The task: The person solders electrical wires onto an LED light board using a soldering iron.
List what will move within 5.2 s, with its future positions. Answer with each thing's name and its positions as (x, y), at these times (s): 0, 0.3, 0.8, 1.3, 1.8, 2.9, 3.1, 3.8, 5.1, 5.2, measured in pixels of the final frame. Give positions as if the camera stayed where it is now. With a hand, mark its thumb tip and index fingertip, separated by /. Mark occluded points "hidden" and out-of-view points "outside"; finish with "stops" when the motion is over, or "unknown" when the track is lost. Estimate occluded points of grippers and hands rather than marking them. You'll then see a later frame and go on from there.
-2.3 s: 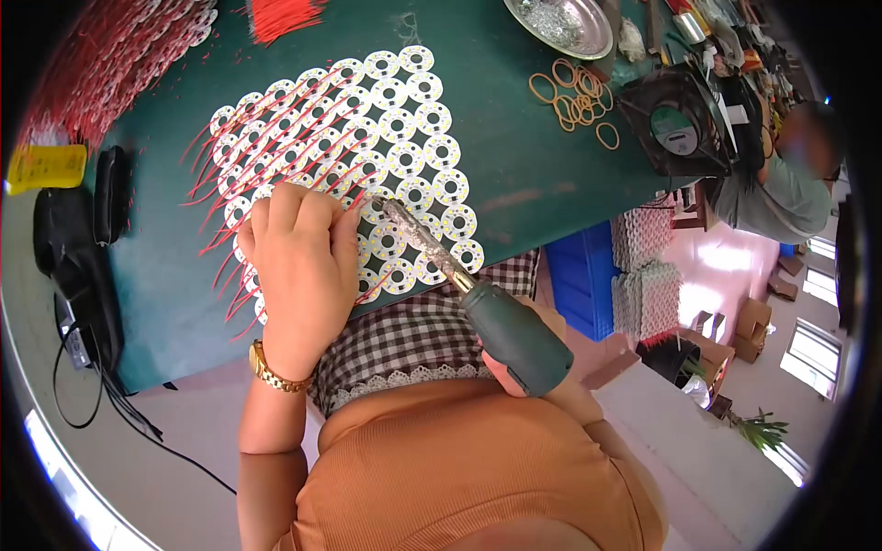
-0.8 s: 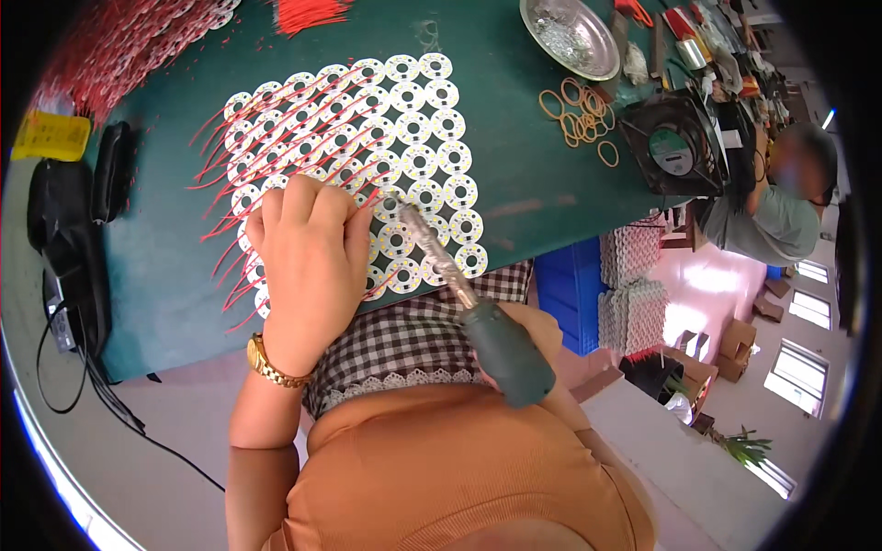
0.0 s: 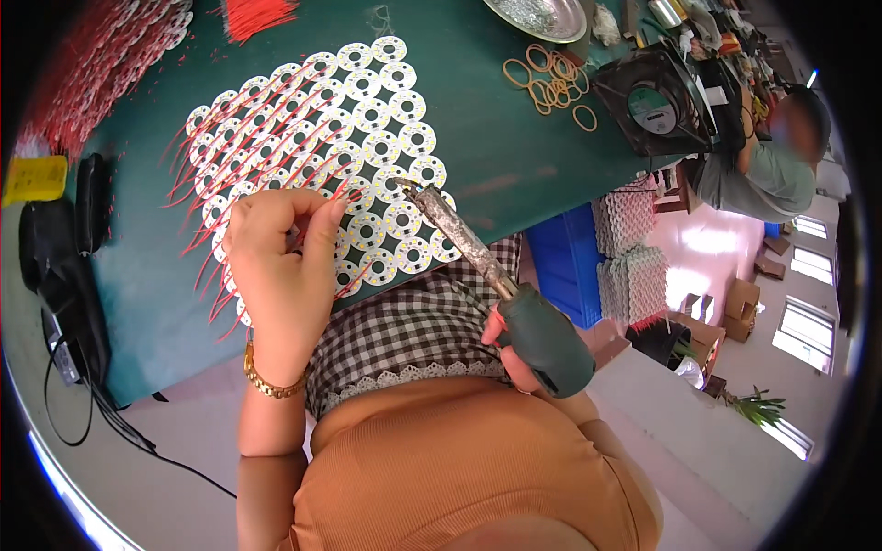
green soldering gun: (515, 300) (489, 309) (474, 310) (480, 305) (491, 302) (490, 316) (493, 318) (536, 315) (509, 327) (508, 327)
small bunch of red wires: (336, 200) (341, 203) (340, 203) (341, 206) (341, 205) (349, 234) (349, 235) (345, 246) (362, 248) (362, 249)
left hand: (337, 208)/(323, 212) (343, 208)/(331, 221) (343, 212)/(330, 225) (345, 211)/(332, 223) (343, 218)/(331, 223) (341, 241)/(339, 249) (342, 241)/(340, 249) (333, 263)/(325, 261) (352, 257)/(347, 258) (351, 257)/(346, 258)
right hand: (494, 337)/(493, 333) (469, 330)/(467, 321) (462, 349)/(469, 317) (470, 338)/(475, 313) (470, 296)/(484, 333) (471, 360)/(479, 325) (473, 363)/(483, 325) (506, 346)/(505, 338) (486, 359)/(493, 339) (491, 363)/(494, 338)

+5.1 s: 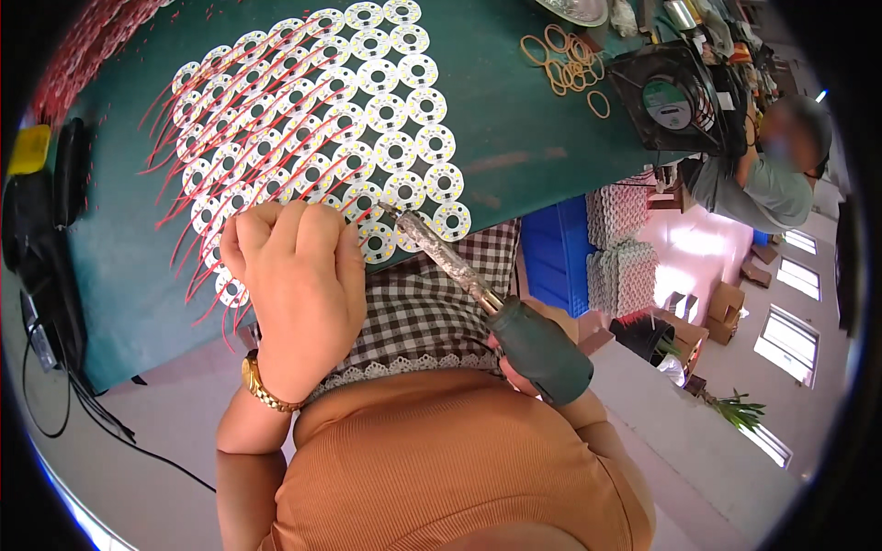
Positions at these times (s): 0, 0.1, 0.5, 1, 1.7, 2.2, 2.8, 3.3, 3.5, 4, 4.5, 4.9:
green soldering gun: (504, 314) (503, 314) (500, 313) (524, 321) (523, 333) (506, 338) (504, 343) (501, 348) (521, 339) (746, 297) (725, 245) (699, 197)
small bunch of red wires: (356, 222) (355, 222) (356, 220) (358, 219) (365, 260) (365, 259) (367, 259) (366, 259) (367, 260) hidden hidden hidden
left hand: (344, 231)/(338, 232) (343, 231)/(337, 232) (343, 229)/(337, 231) (346, 230)/(340, 229) (353, 270)/(348, 274) (354, 267)/(349, 270) (348, 266)/(348, 276) (348, 267)/(347, 278) (353, 270)/(349, 277) (245, 189)/(223, 193) (378, 290)/(425, 175) (365, 235)/(389, 151)
right hand: (479, 347)/(486, 326) (484, 351)/(489, 325) (480, 346)/(490, 320) (490, 346)/(496, 331) (492, 357)/(495, 344) (485, 356)/(494, 344) (499, 367)/(488, 330) (506, 353)/(513, 336) (501, 350)/(505, 335) (734, 318)/(746, 300) unknown

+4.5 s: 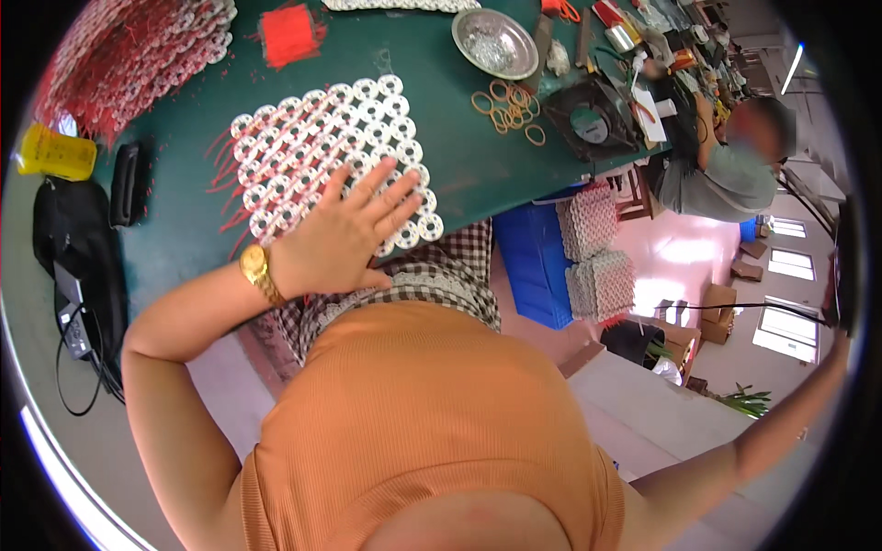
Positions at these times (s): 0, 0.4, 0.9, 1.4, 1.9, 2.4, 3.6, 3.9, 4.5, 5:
green soldering gun: (656, 227) (625, 193) (501, 92) (478, 60) (470, 81) (477, 133) (449, 166) (457, 169) (478, 169) (476, 177)
small bunch of red wires: hidden hidden hidden (285, 50) (287, 56) (348, 82) (351, 97) (353, 95) (354, 94) (356, 84)
left hand: (385, 284)/(416, 199) (381, 232)/(394, 182) (288, 65)/(288, 51) (292, 61)/(288, 57) (284, 57)/(285, 64) (344, 90)/(340, 93) (348, 106)/(346, 107) (351, 104)/(347, 105) (350, 101)/(346, 104) (351, 92)/(345, 93)

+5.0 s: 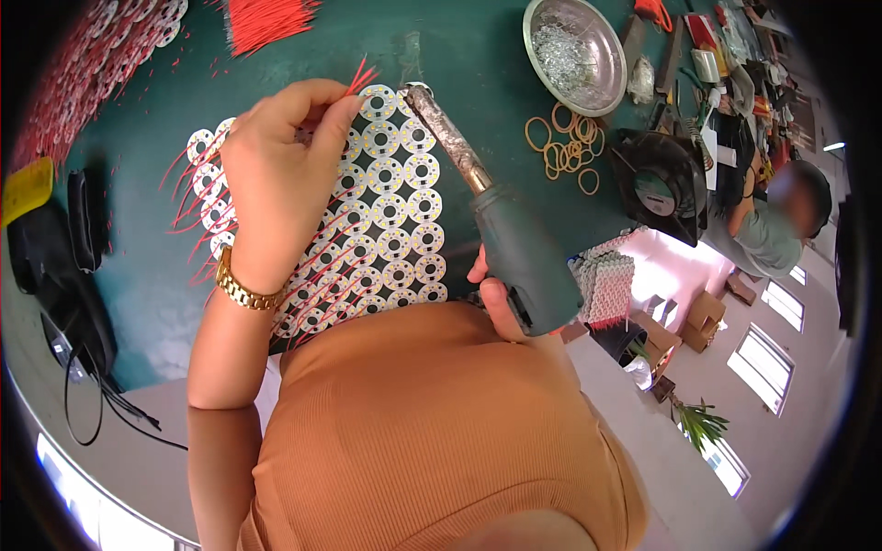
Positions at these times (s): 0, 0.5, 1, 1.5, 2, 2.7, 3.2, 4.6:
green soldering gun: (502, 223) (499, 224) (485, 226) (486, 227) (484, 225) (481, 223) (516, 219) (472, 209)
white LED ring board panel with red leads: (325, 209) (325, 209) (325, 209) (325, 209) (325, 209) (325, 209) (328, 211) (298, 203)
small bunch of red wires: (356, 85) (358, 88) (360, 105) (362, 104) (361, 107) (363, 104) (357, 100) (351, 112)
left hand: (347, 99)/(337, 100) (352, 105)/(344, 104) (358, 113)/(347, 122) (362, 115)/(352, 121) (360, 112)/(350, 118) (362, 110)/(352, 119) (350, 103)/(338, 111) (345, 120)/(326, 132)
right hand: (481, 274)/(481, 256) (478, 287)/(480, 277) (470, 283)/(472, 271) (479, 283)/(478, 280) (471, 278)/(475, 269) (470, 277)/(478, 256) (481, 277)/(491, 235) (453, 271)/(465, 242)

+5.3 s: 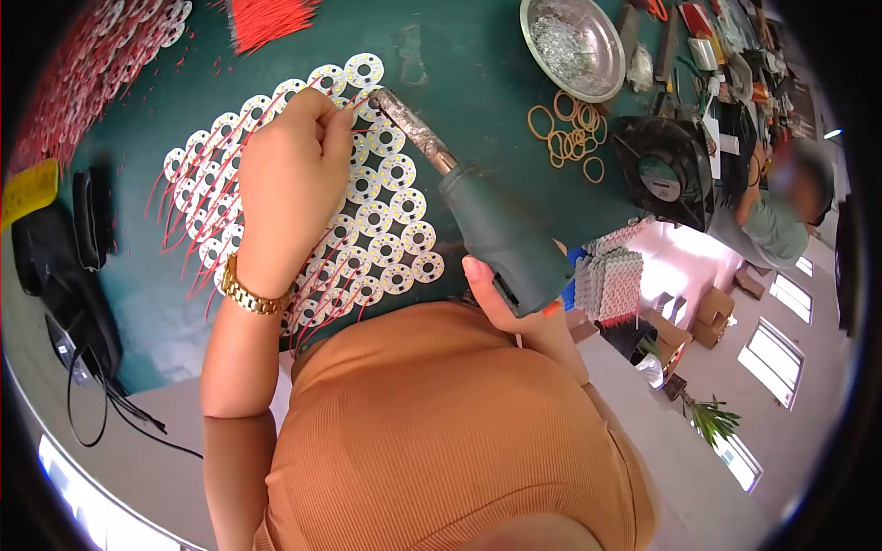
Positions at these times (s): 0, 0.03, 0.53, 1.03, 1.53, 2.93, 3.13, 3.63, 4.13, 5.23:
green soldering gun: (474, 201) (475, 201) (465, 214) (453, 210) (444, 210) (472, 215) (459, 218) stops
small bunch of red wires: (351, 107) (352, 107) (321, 119) (318, 123) (318, 122) (321, 114) (318, 118) stops
left hand: (345, 115)/(329, 128) (345, 115)/(330, 128) (319, 124)/(312, 147) (307, 131)/(308, 152) (309, 131)/(310, 149) (312, 121)/(303, 130) stops
right hand: (459, 270)/(464, 240) (460, 271)/(463, 241) (444, 279)/(452, 232) (446, 269)/(445, 240) (440, 274)/(446, 231) (458, 279)/(463, 245) (458, 280)/(468, 264) (444, 277)/(452, 233) (442, 284)/(455, 243) (443, 278)/(452, 231)

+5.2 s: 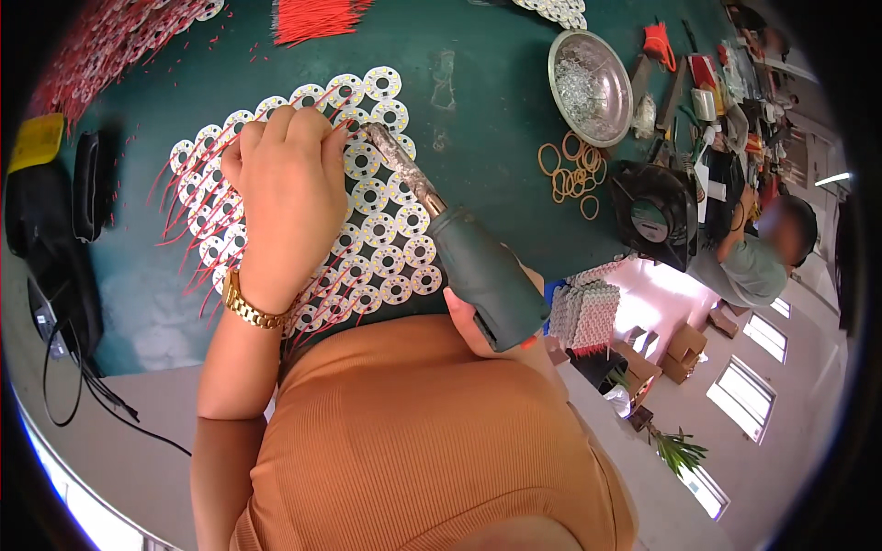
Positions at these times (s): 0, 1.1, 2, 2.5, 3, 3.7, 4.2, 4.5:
green soldering gun: (458, 241) (471, 244) (470, 261) (463, 257) (464, 260) (481, 256) (479, 251) (468, 249)
small bunch of red wires: (343, 127) (345, 124) (348, 160) (348, 158) (348, 155) stops
left hand: (337, 134)/(325, 138) (340, 127)/(325, 136) (339, 167)/(324, 171) (335, 161)/(323, 170) stops
right hand: (442, 295)/(457, 252) (449, 301)/(462, 270) (456, 308)/(461, 295) (455, 308)/(462, 293) (456, 307)/(459, 295) (462, 303)/(464, 280) (457, 299)/(457, 286) (459, 305)/(461, 293)

